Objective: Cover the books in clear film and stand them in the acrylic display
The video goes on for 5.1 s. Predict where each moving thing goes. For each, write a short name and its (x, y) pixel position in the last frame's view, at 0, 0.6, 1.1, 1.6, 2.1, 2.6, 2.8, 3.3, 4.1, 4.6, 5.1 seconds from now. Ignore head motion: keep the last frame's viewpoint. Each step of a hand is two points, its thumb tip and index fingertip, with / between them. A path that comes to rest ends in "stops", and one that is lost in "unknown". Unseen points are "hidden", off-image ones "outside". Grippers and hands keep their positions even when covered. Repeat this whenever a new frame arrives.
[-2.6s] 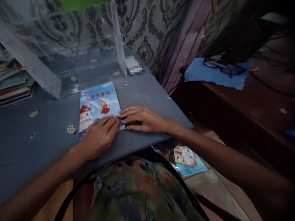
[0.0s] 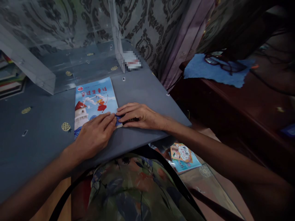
left hand: (112, 127)/(118, 120) (111, 127)/(118, 120) (112, 127)/(117, 120) (114, 129)/(118, 121) (115, 135)/(119, 127) (108, 138)/(116, 128) (101, 141)/(109, 131) (101, 140)/(109, 133) (113, 91)/(114, 84) stops
right hand: (123, 127)/(118, 125) (123, 126)/(118, 124) (123, 126)/(118, 125) (126, 129)/(120, 128) (128, 130)/(122, 128) (128, 130)/(122, 128) (128, 131)/(121, 129) (123, 139)/(114, 131) (125, 138)/(117, 132) (121, 129)/(119, 130) (123, 122)/(121, 123)

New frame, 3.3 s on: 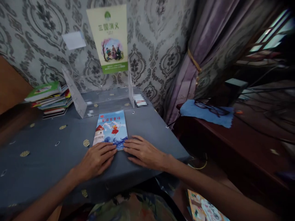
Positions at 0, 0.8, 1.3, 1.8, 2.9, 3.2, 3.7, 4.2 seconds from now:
left hand: (112, 155)/(118, 151) (125, 120)/(126, 114) (125, 119)/(126, 114) (125, 119)/(126, 113) (126, 125)/(124, 113) (131, 146)/(129, 126) (132, 147)/(130, 129) (121, 130)/(121, 127)
right hand: (129, 157)/(122, 150) (130, 157)/(124, 151) (128, 149)/(126, 150) (130, 143)/(128, 144) (123, 117)/(120, 112) (122, 118)/(120, 112) (121, 119)/(120, 113) (123, 129)/(121, 122)

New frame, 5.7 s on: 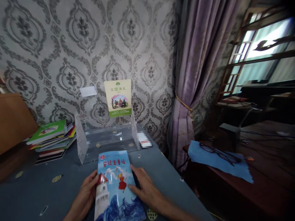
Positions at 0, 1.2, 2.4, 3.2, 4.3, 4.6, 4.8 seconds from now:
blue Andersen fairy tale book: (117, 184) (120, 160) (119, 160) (119, 157) (123, 146) (124, 144) (124, 143)
left hand: (104, 174)/(103, 169) (110, 170)/(109, 165) (113, 170)/(106, 158) (109, 170)/(104, 160) (113, 156)/(112, 156) (114, 154)/(113, 155) (115, 152)/(112, 155)
right hand: (129, 186)/(128, 166) (136, 171)/(134, 160) (135, 167)/(133, 159) (134, 164)/(132, 155) (136, 151)/(134, 146) (136, 150)/(135, 145) (137, 148)/(135, 144)

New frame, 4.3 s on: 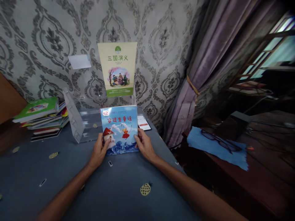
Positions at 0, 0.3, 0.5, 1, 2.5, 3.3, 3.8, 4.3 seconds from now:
blue Andersen fairy tale book: (120, 130) (121, 129) (122, 128) (120, 123) (121, 60) (120, 65) (118, 57) (117, 54)
left hand: (110, 139)/(108, 139) (111, 137)/(109, 137) (111, 135)/(109, 137) (110, 131)/(108, 133) (101, 70)/(96, 66) (104, 75)/(99, 70) (103, 72)/(100, 70) (105, 67)/(106, 61)
right hand: (134, 135)/(133, 130) (135, 134)/(133, 129) (136, 132)/(134, 127) (135, 129)/(132, 124) (137, 67)/(136, 56) unknown

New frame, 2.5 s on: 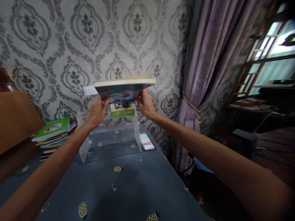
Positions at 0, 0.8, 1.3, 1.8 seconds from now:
left hand: (109, 99)/(105, 96) (111, 102)/(107, 97) (110, 99)/(108, 97) (112, 96)/(112, 91)

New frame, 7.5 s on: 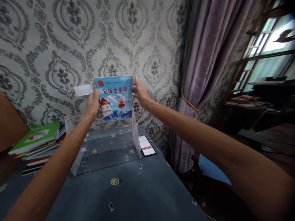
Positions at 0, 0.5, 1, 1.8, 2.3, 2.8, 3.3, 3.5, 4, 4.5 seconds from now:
left hand: (95, 87)/(101, 93) (100, 155)/(105, 156) (110, 182)/(114, 190) (43, 148)/(47, 147) unknown
right hand: (136, 75)/(130, 84) (102, 198)/(106, 207) (80, 190)/(81, 197) (86, 216)/outside (86, 216)/outside (86, 217)/outside (85, 219)/outside stops

